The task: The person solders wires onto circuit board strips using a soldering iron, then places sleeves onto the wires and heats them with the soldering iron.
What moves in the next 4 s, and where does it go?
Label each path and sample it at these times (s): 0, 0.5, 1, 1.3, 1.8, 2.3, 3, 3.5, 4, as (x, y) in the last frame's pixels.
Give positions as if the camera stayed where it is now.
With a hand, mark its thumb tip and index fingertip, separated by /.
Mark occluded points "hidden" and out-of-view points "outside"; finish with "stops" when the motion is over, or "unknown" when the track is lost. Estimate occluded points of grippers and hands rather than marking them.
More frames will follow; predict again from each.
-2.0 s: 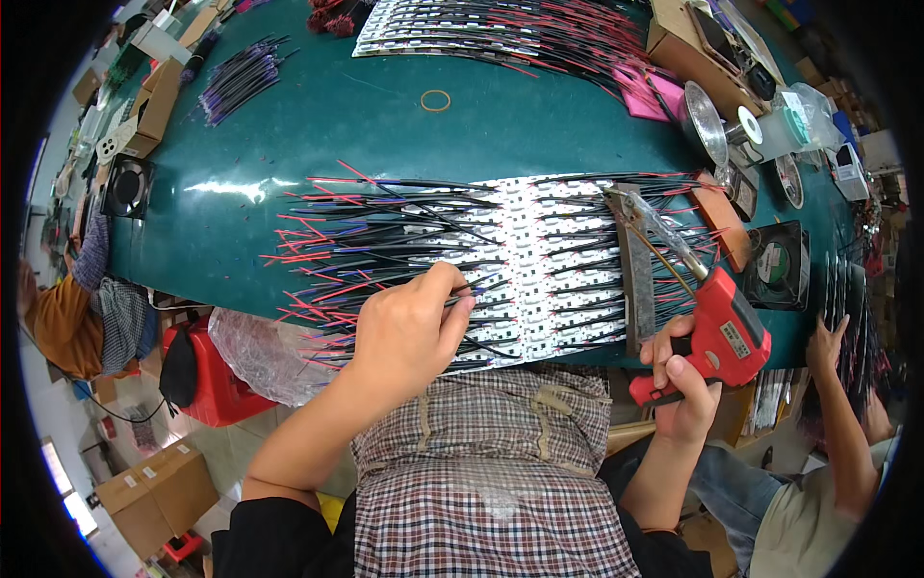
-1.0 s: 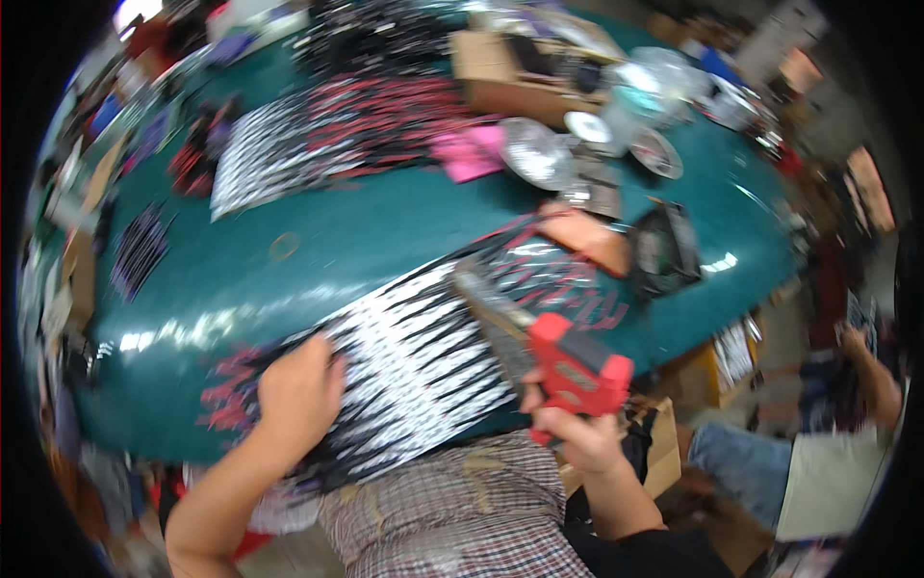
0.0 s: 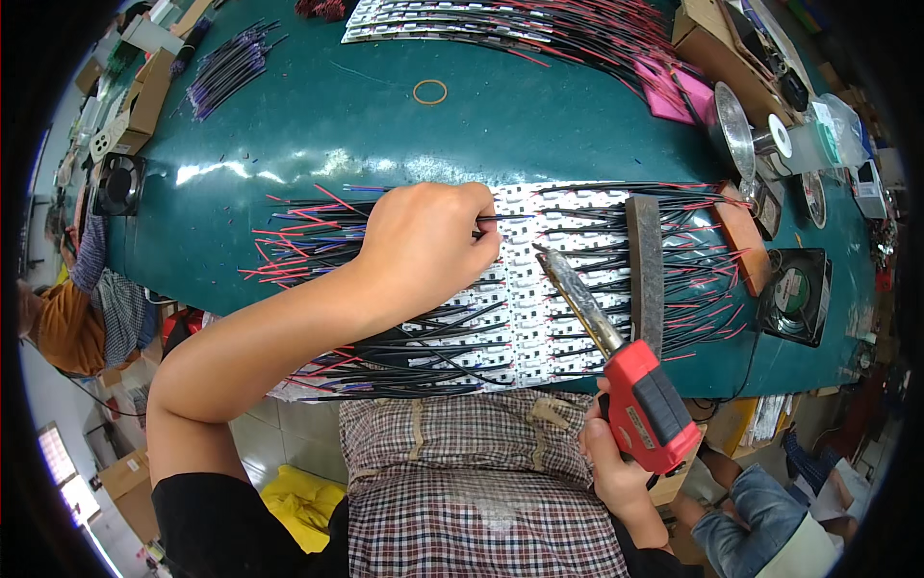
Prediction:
red soldering gun: (632, 379) (616, 365) (616, 356) (612, 357) (621, 364) (614, 358) (619, 366) (613, 363) (641, 370)
single black wire with blue tip: (404, 188) (396, 184) stops
left hand: (489, 234)/(473, 222) (488, 228)/(475, 221) (487, 226)/(477, 218) stops
right hand: (581, 425)/(588, 402) (568, 412)/(575, 392) (565, 408)/(570, 391) (566, 405)/(572, 393) (572, 410)/(580, 395) (567, 405)/(575, 389) (568, 412)/(576, 397) (565, 411)/(573, 395) (584, 416)/(590, 395)

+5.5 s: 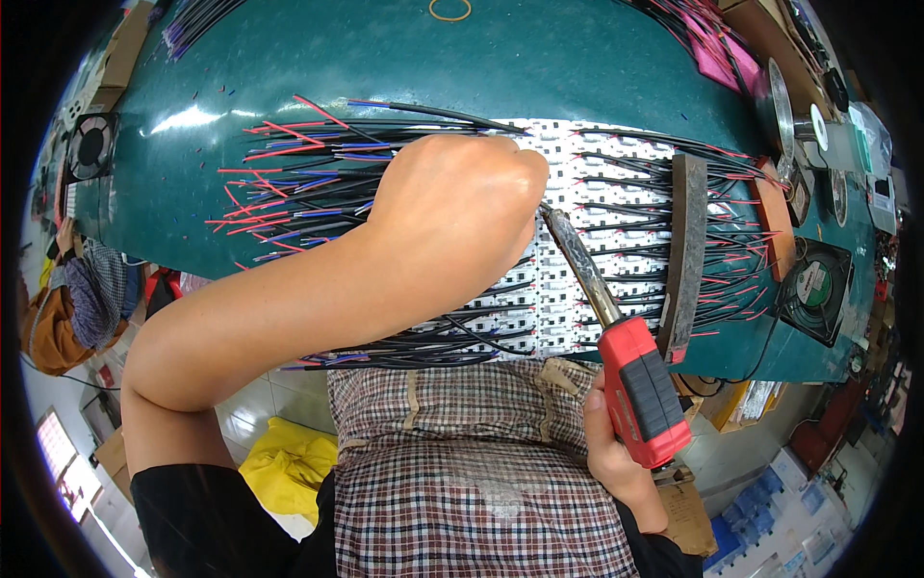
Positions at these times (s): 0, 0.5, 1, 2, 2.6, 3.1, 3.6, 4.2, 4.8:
red soldering gun: (630, 354) (643, 361) (634, 360) (690, 356) (679, 339) (688, 344) (691, 335) (692, 348) (651, 383)
bundle of black wires with blue tips: hidden hidden hidden hidden (252, 38) (206, 23) (165, 93) (136, 65) (532, 216)
left hand: (515, 205)/(502, 197) (511, 202)/(502, 195) (509, 202)/(500, 192) (263, 5)/outside (227, 56)/(223, 38) (216, 37)/(201, 32) (172, 59)/(178, 60) (182, 25)/(180, 41) (519, 240)/(499, 210)
right hand: (581, 399)/(590, 382) (588, 407)/(598, 390) (583, 401)/(590, 387) (643, 383)/(649, 366) (626, 368)/(644, 349) (639, 374)/(652, 366) (639, 369)/(653, 356) (637, 383)/(645, 366) (602, 415)/(609, 401)

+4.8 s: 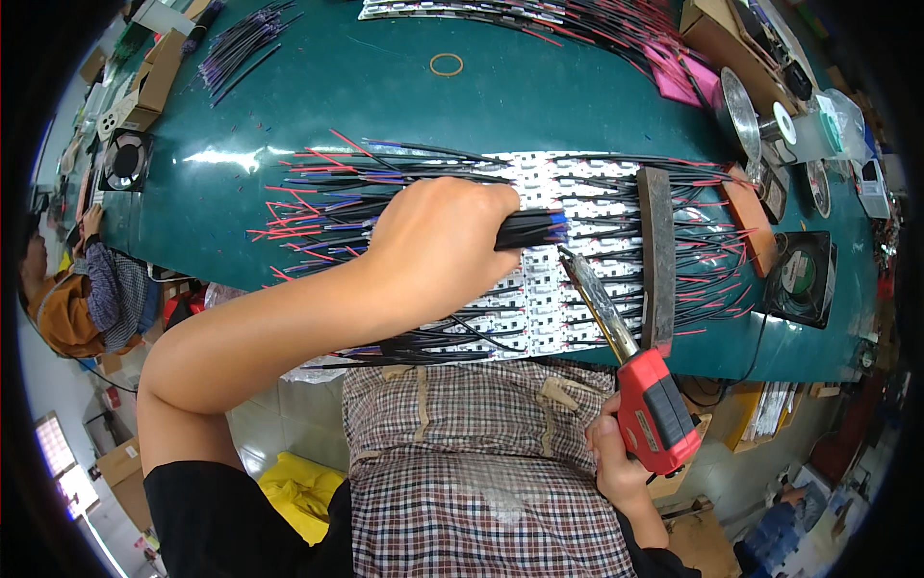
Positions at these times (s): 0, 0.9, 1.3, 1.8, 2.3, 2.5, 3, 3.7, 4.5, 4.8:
red soldering gun: (644, 381) (619, 366) (611, 370) (618, 375) (612, 373) (619, 380) (614, 379) (651, 386) (648, 394) (627, 392)
bundle of black wires with blue tips: (517, 230) (523, 229) (531, 232) (534, 230) (533, 231) (536, 230) (536, 233) (535, 225) (510, 276) (510, 257)
left hand: (507, 250)/(489, 226) (502, 248)/(485, 222) (506, 250)/(492, 220) (502, 248)/(491, 225) (508, 251)/(494, 222) (507, 249)/(493, 220) (508, 251)/(495, 222) (518, 244)/(500, 216) (505, 286)/(492, 267) (506, 268)/(493, 250)
right hand: (598, 417)/(604, 403) (570, 410)/(578, 392) (565, 411)/(574, 393) (571, 417)/(584, 396) (569, 414)/(578, 395) (576, 416)/(585, 397) (571, 418)/(579, 399) (590, 420)/(593, 411) (593, 428)/(596, 417) (577, 428)/(585, 416)

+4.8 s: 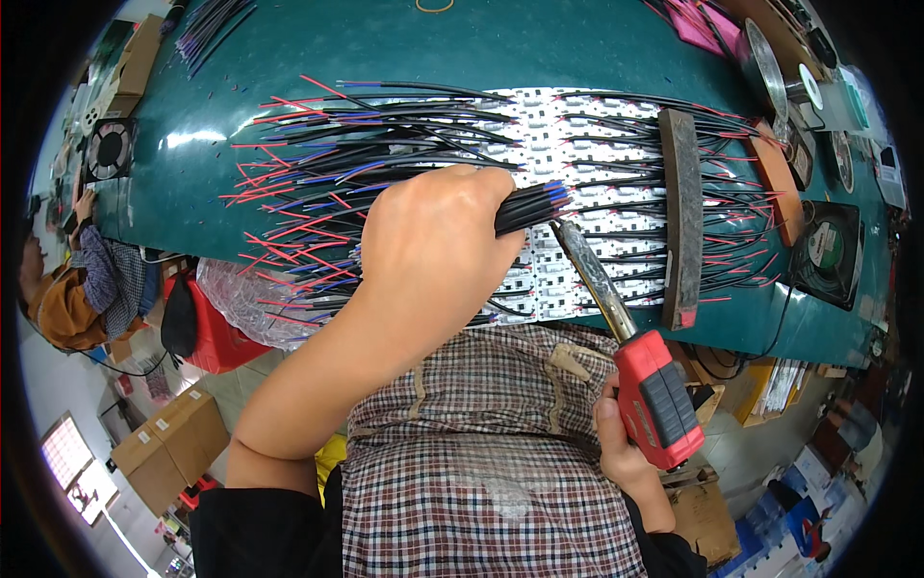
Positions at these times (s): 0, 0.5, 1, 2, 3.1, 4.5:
red soldering gun: (645, 366) (630, 362) (628, 363) (635, 366) (665, 389) (634, 379)
bundle of black wires with blue tips: (515, 211) (538, 194) (543, 186) (555, 203) (530, 151) (544, 229)
left hand: (511, 223)/(495, 202) (516, 211)/(490, 194) (512, 207)/(485, 192) (514, 221)/(493, 204) (526, 172)/(508, 144) (518, 245)/(499, 231)

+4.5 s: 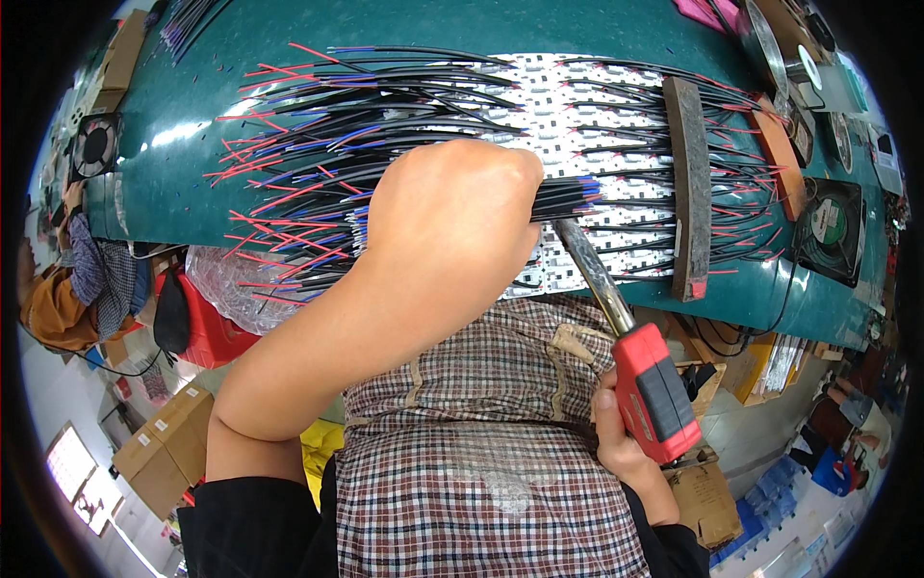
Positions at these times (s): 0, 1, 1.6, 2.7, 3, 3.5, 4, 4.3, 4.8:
red soldering gun: (641, 358) (660, 371) (678, 384) (638, 368) (645, 375) (640, 371) (645, 376) (658, 381) (673, 391)
bundle of black wires with blue tips: (547, 199) (558, 204) (545, 150) (551, 229) (554, 226) (554, 221) (559, 222) (561, 223) (541, 161)
left hand: (519, 217)/(499, 202) (519, 228)/(503, 206) (509, 170)/(515, 129) (522, 249)/(507, 235) (525, 244)/(505, 229) (528, 239)/(506, 226) (524, 240)/(509, 228) (522, 244)/(508, 227) (534, 182)/(520, 153)
right hand: (588, 399)/(598, 380) (597, 401)/(602, 390) (613, 412)/(615, 399) (591, 407)/(599, 390) (594, 410)/(602, 397) (592, 407)/(598, 394) (596, 409)/(601, 399) (602, 412)/(607, 400) (614, 418)/(616, 405)

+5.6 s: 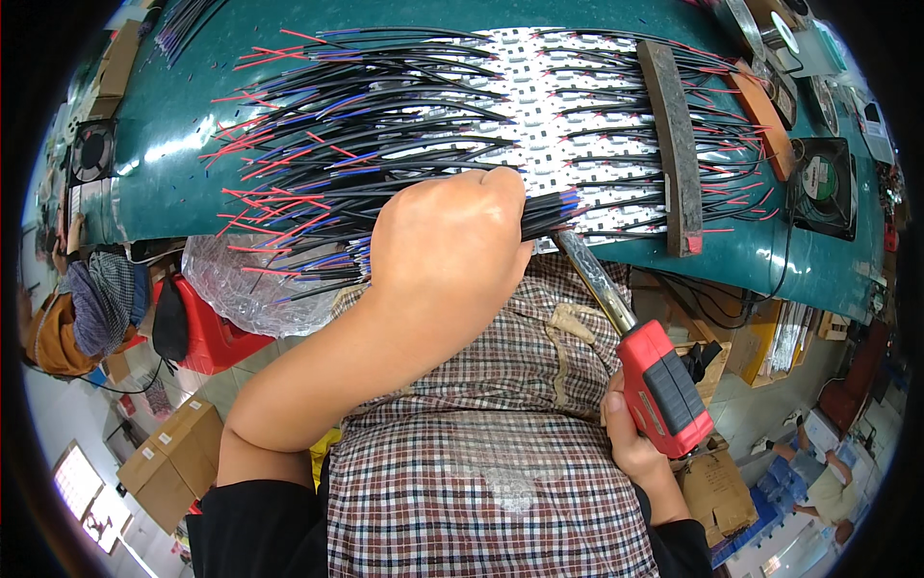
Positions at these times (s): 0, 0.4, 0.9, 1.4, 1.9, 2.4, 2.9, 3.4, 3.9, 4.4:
red soldering gun: (650, 355) (654, 359) (650, 355) (647, 350) (657, 362) (651, 358) (649, 357) (672, 366) (683, 370) (663, 378)
bundle of black wires with blue tips: (536, 215) (532, 206) (534, 197) (541, 200) (542, 196) (539, 193) (548, 197) (549, 194) (544, 172) (535, 238)
left hand: (516, 236)/(497, 213) (516, 223)/(492, 211) (517, 214)/(490, 205) (517, 219)/(490, 208) (514, 215)/(489, 202) (528, 215)/(498, 201) (527, 216)/(499, 202) (524, 215)/(494, 200) (531, 199)/(509, 172) (512, 257)/(506, 229)
right hand: (600, 397)/(607, 387) (602, 399)/(608, 389) (600, 397)/(606, 384) (598, 394)/(603, 382) (605, 399)/(609, 387) (604, 399)/(608, 387) (602, 398)/(606, 388) (614, 401)/(613, 387) (628, 402)/(631, 399) (610, 414)/(613, 399)

